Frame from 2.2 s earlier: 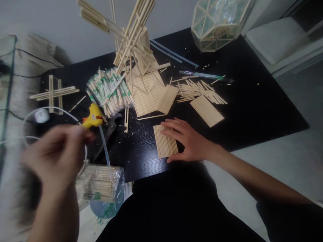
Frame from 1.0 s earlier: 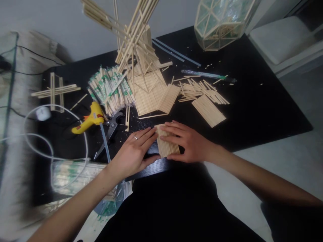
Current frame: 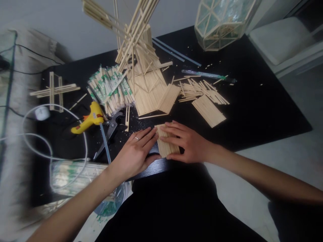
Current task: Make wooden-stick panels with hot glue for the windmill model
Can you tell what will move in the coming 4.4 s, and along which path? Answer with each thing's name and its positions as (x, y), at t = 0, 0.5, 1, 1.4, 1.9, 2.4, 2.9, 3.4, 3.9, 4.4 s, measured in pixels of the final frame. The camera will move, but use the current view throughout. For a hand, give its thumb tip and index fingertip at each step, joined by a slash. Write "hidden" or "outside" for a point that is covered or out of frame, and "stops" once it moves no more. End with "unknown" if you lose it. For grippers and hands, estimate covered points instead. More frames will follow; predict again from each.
left hand: (160, 156)/(161, 135) (160, 156)/(162, 134) (159, 155)/(161, 135) (160, 156)/(160, 135) (159, 156)/(161, 135) (160, 156)/(161, 135) (159, 155)/(159, 135) (155, 148)/(157, 126) (158, 142)/(158, 125) (163, 162)/(162, 125)

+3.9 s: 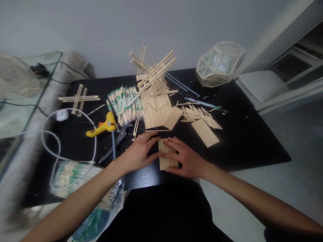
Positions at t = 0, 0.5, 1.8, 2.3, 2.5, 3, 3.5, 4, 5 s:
left hand: (160, 154)/(162, 139) (162, 174)/(165, 139) (162, 169)/(165, 141) (163, 169)/(167, 141) (163, 169)/(166, 140) (162, 169)/(165, 140) (163, 170)/(167, 140) (158, 158)/(164, 139) (159, 159)/(166, 139)

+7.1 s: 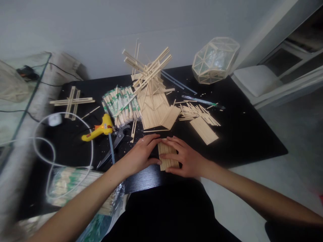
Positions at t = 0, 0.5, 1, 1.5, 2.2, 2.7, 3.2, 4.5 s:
rectangular wooden-stick panel: (169, 155) (169, 154) (168, 155) (169, 154) (169, 155) (168, 153) (168, 153) (154, 126)
left hand: (160, 160)/(164, 141) (160, 160)/(165, 141) (160, 160)/(164, 141) (160, 160)/(165, 141) (160, 161)/(165, 141) (159, 155)/(161, 139) (150, 142)/(154, 143) (150, 127)/(147, 130)
right hand: (166, 170)/(161, 157) (166, 170)/(161, 157) (166, 170)/(160, 157) (167, 170)/(160, 156) (167, 170)/(161, 157) (168, 171)/(162, 150) (169, 170)/(160, 139) (155, 131)/(162, 133)

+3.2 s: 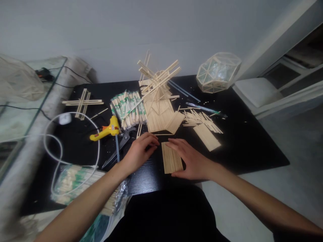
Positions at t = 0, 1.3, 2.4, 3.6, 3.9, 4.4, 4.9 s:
rectangular wooden-stick panel: (172, 157) (160, 130) (161, 128) (161, 131) (161, 132) (160, 135) (157, 125)
left hand: (155, 145)/(159, 146) (156, 131)/(153, 133) (157, 131)/(153, 132) (153, 125)/(151, 127) (149, 123)/(149, 126) (151, 124)/(148, 127) (144, 116)/(142, 119)
right hand: (173, 174)/(165, 143) (161, 135)/(167, 137) (162, 132)/(174, 137) (164, 134)/(173, 137) (163, 135)/(172, 139) (163, 138)/(172, 141) (161, 141)/(159, 137)

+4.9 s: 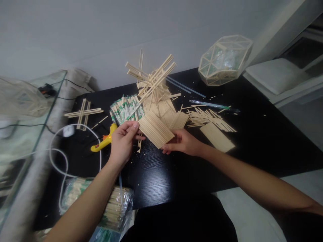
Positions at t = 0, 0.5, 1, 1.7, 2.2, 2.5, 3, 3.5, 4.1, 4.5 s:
rectangular wooden-stick panel: (156, 130) (158, 128) (159, 120) (159, 123) (159, 124) (159, 124) (157, 127) (155, 127) (157, 130) (154, 128)
left hand: (141, 123)/(140, 125) (141, 124)/(138, 126) (145, 126)/(143, 127) (149, 127)/(148, 135) (151, 129)/(150, 137) (150, 129)/(150, 137) (155, 134)/(152, 139) stops
right hand: (162, 149)/(161, 144) (160, 148)/(161, 149) (168, 128)/(170, 135) (167, 130)/(170, 136) (165, 131)/(170, 136) (165, 131)/(170, 136) (164, 135)/(170, 139) (164, 135)/(169, 140) (162, 139)/(169, 139) (164, 134)/(171, 139)

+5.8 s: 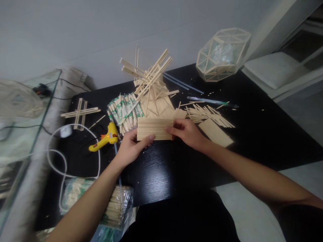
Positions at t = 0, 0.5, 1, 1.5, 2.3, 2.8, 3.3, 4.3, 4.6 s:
rectangular wooden-stick panel: (155, 129) (155, 129) (154, 133) (152, 137) (161, 150) (164, 149) (165, 145) (166, 143) (160, 136)
left hand: (155, 136)/(150, 140) (149, 129)/(148, 132) (152, 132)/(149, 134) (153, 134)/(144, 131) (156, 136)/(151, 146) (157, 139)/(155, 143) (157, 140)/(156, 140) (157, 139)/(154, 145) (152, 132)/(150, 138)
right hand: (163, 130)/(170, 133) (163, 130)/(171, 134) (162, 133)/(170, 136) (160, 139)/(170, 141) (160, 138)/(164, 137) (161, 136)/(165, 136) (162, 134)/(166, 134) (163, 131)/(167, 128) (162, 138)/(162, 134)

